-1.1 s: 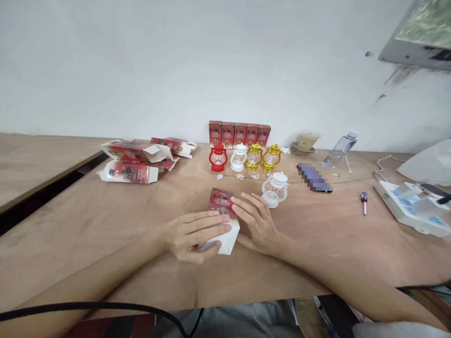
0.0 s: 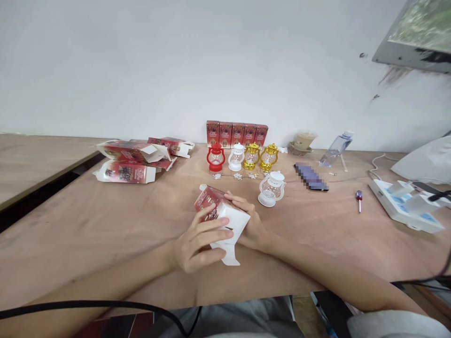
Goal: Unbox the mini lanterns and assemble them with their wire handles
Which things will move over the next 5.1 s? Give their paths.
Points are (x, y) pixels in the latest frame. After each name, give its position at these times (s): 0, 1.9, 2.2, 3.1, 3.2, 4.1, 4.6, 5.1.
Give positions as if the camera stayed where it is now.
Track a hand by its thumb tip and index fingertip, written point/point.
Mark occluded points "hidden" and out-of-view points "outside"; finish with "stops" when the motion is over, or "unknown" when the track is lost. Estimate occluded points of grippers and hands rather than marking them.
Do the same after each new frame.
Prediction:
red and white lantern carton: (221, 216) (216, 229) (213, 216) (169, 139) (166, 134) (152, 138) stops
white mini lantern: (272, 190) (272, 190) (272, 190) (272, 190) (272, 190) (256, 188) (248, 198) (250, 197)
left hand: (218, 249)/(220, 257) (200, 230)/(218, 215) (199, 206)/(210, 203) unknown
right hand: (222, 236)/(234, 204) (229, 240)/(216, 232) (235, 234)/(236, 221) (240, 218)/(237, 204) (249, 207)/(254, 192) (249, 194)/(257, 184) (240, 210)/(249, 192) (240, 207)/(250, 189)

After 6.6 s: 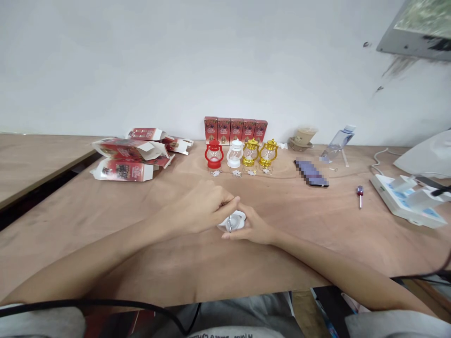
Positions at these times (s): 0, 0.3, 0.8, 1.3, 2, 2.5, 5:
white mini lantern: (234, 221) (243, 191) (255, 183) (232, 197) (222, 195) (222, 198) (209, 183)
thin wire handle: (232, 218) (228, 214) (221, 208) (214, 202) stops
left hand: (240, 201)/(217, 219) (216, 160)/(207, 176) (226, 197)/(221, 197) (235, 189)/(235, 177) (217, 180)/(214, 190) (217, 182)/(216, 191) (204, 170)/(207, 175)
right hand: (223, 241)/(218, 211) (235, 201)/(239, 185) (247, 189)/(252, 178) (235, 209)/(234, 192) (236, 203)/(242, 195) (238, 204)/(236, 204) (224, 190)/(222, 192)

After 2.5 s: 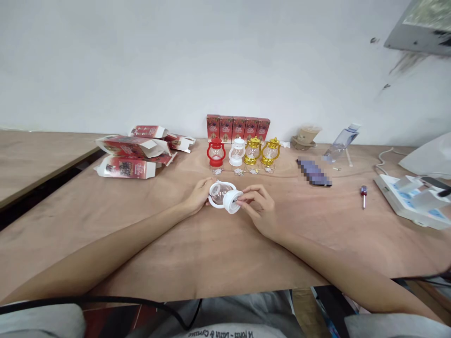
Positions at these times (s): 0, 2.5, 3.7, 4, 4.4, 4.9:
white mini lantern: (223, 195) (211, 181) (211, 181) (210, 182) (201, 171) (208, 182)
small white battery cover: hidden hidden (223, 184) (223, 184) (214, 189) hidden
left hand: (219, 180)/(218, 189) (205, 168)/(209, 173) (207, 172)/(201, 180) unknown
right hand: (240, 202)/(238, 202) (226, 188)/(224, 189) (224, 189)/(219, 178) (224, 189)/(219, 182) (219, 192)/(220, 194) (224, 189)/(225, 189)

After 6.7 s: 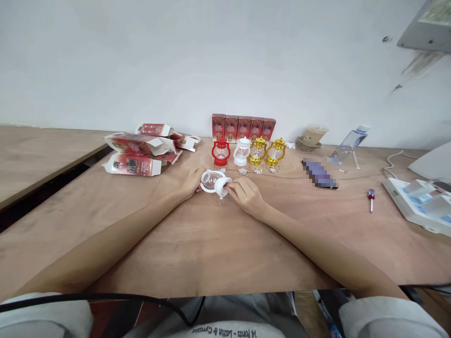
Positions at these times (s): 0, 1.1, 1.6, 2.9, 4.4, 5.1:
white mini lantern: (214, 182) (214, 181) (214, 181) (208, 172) (206, 168) (214, 170)
left hand: (210, 169)/(205, 178) (211, 166)/(205, 178) (211, 166)/(207, 178) (198, 163)/(197, 169) (193, 154)/(193, 164) (218, 164)/(213, 158)

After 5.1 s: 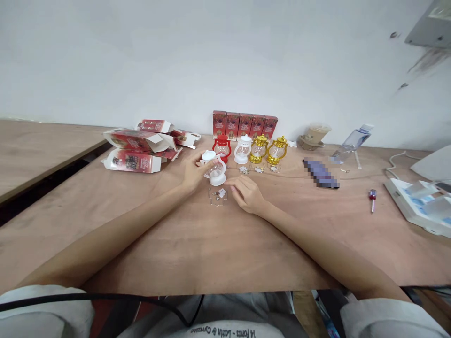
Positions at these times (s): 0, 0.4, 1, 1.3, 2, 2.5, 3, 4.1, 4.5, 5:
red and white lantern carton: (220, 123) (220, 123) (219, 125) (219, 126) (226, 197) (225, 190) (228, 192) (229, 149) (229, 124) (219, 130)
black mini lantern: hidden hidden hidden hidden hidden hidden hidden (256, 174) (251, 183) (252, 184)
left hand: (218, 162)/(213, 156) (217, 175)/(211, 156) (221, 215)/(228, 217) (223, 217)/(230, 219) (216, 203)/(208, 183) (210, 188)/(211, 188) (219, 202)/(208, 186) unknown
right hand: (232, 188)/(224, 187) (252, 137)/(248, 129) (220, 126)/(218, 115) (220, 128)/(217, 114) (253, 195)/(249, 177) (262, 186)/(253, 182) (248, 195)/(243, 193) (258, 155)/(262, 158) (254, 167)/(256, 169) (243, 155)/(259, 142)

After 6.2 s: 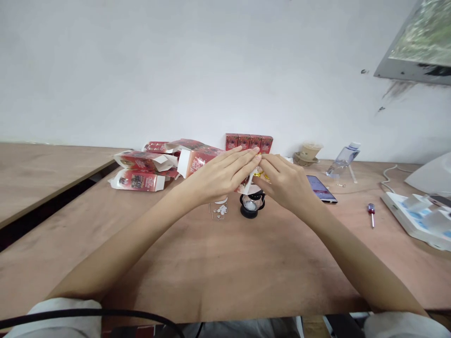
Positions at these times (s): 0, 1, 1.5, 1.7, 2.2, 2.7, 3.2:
red and white lantern carton: (215, 164) (216, 147) (168, 128) (169, 148) (180, 159) stops
black mini lantern: (252, 201) (252, 201) (252, 201) (252, 201) (252, 201) (246, 186) (235, 213)
left hand: (240, 174)/(263, 160) (206, 150)/(222, 130) (163, 130)/(181, 118) (169, 144)/(176, 136) (167, 149)/(173, 136) (238, 184)/(243, 165) (237, 236)/(238, 211)
right hand: (255, 173)/(253, 168) (285, 171)/(266, 164) (279, 175)/(267, 171) (272, 189)/(263, 181) (256, 200)/(247, 183) (259, 175)/(249, 166) (237, 229)/(239, 223)

